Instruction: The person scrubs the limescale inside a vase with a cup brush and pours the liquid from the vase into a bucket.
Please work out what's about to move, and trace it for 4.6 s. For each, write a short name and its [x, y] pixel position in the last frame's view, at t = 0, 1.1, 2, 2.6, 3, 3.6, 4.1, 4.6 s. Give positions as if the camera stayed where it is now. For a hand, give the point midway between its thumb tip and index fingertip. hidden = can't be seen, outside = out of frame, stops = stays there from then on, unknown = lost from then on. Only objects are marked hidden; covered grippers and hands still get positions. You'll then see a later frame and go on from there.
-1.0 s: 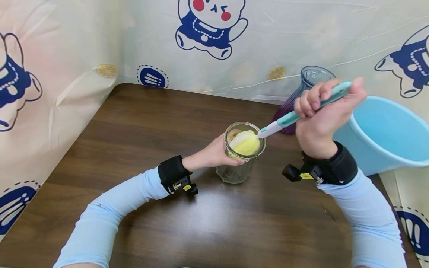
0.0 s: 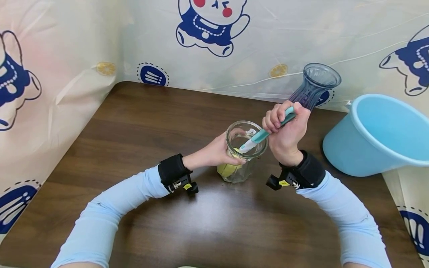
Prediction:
teal-handled cup brush with yellow and white sponge: [253, 141] [252, 142] [270, 131] [256, 139] [250, 142] [247, 143] [250, 127] [248, 128]
right hand: [282, 112] [278, 110] [322, 108] [279, 127] [265, 131] [256, 128] [250, 97] [241, 91]

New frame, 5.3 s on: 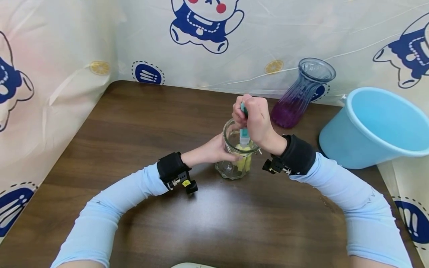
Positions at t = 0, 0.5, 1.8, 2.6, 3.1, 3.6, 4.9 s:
teal-handled cup brush with yellow and white sponge: [245, 136] [248, 134] [251, 124] [246, 138] [260, 119] [271, 110] [260, 127]
right hand: [240, 108] [247, 102] [261, 76] [256, 99] [284, 69] [309, 57] [292, 86]

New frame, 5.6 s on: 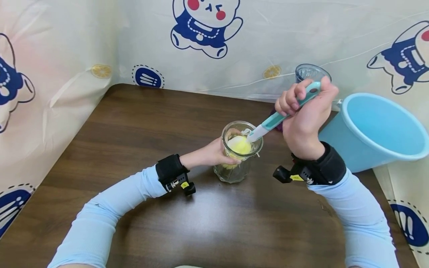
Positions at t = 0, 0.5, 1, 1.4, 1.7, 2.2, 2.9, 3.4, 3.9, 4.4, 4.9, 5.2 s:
teal-handled cup brush with yellow and white sponge: [265, 127] [246, 143] [245, 142] [262, 137] [258, 139] [244, 146] [242, 143] [244, 139] [242, 144] [243, 146] [250, 126] [254, 109]
right hand: [305, 89] [270, 119] [272, 122] [309, 129] [299, 137] [261, 141] [260, 134] [269, 125] [246, 127] [245, 127] [256, 88] [262, 56]

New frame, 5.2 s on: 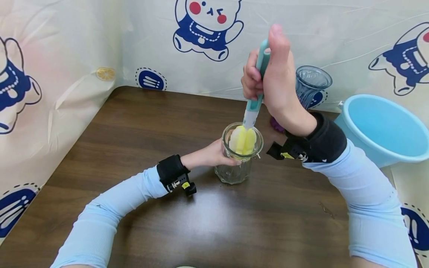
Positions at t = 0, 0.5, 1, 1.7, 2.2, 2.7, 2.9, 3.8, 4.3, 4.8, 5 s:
teal-handled cup brush with yellow and white sponge: [253, 110] [248, 126] [247, 139] [262, 115] [257, 126] [245, 141] [246, 140] [253, 136] [245, 144] stops
right hand: [260, 59] [255, 81] [253, 100] [287, 67] [284, 84] [264, 107] [266, 106] [272, 107] [256, 116] [251, 121] [257, 117]

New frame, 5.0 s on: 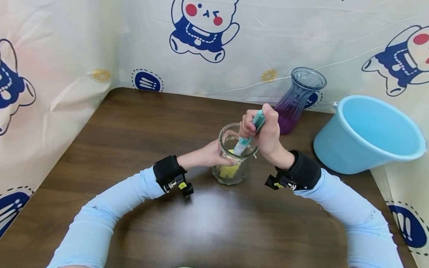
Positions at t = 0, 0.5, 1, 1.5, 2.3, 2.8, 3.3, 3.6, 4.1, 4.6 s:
teal-handled cup brush with yellow and white sponge: [242, 144] [252, 132] [256, 132] [239, 143] [238, 143] [245, 134] [242, 144] [240, 148] [243, 144] [243, 135]
right hand: [253, 118] [279, 103] [289, 108] [253, 126] [256, 126] [271, 122] [242, 130] [239, 135] [246, 128] [250, 117]

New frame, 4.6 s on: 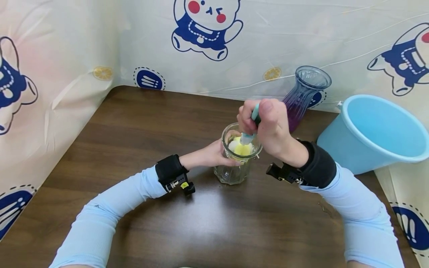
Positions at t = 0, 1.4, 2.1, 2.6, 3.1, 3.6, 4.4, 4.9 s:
teal-handled cup brush with yellow and white sponge: [248, 136] [244, 141] [259, 119] [266, 117] [247, 140] [242, 143] [267, 124] [251, 136]
right hand: [255, 118] [242, 103] [282, 73] [298, 73] [265, 106] [255, 111] [306, 88] [271, 113]

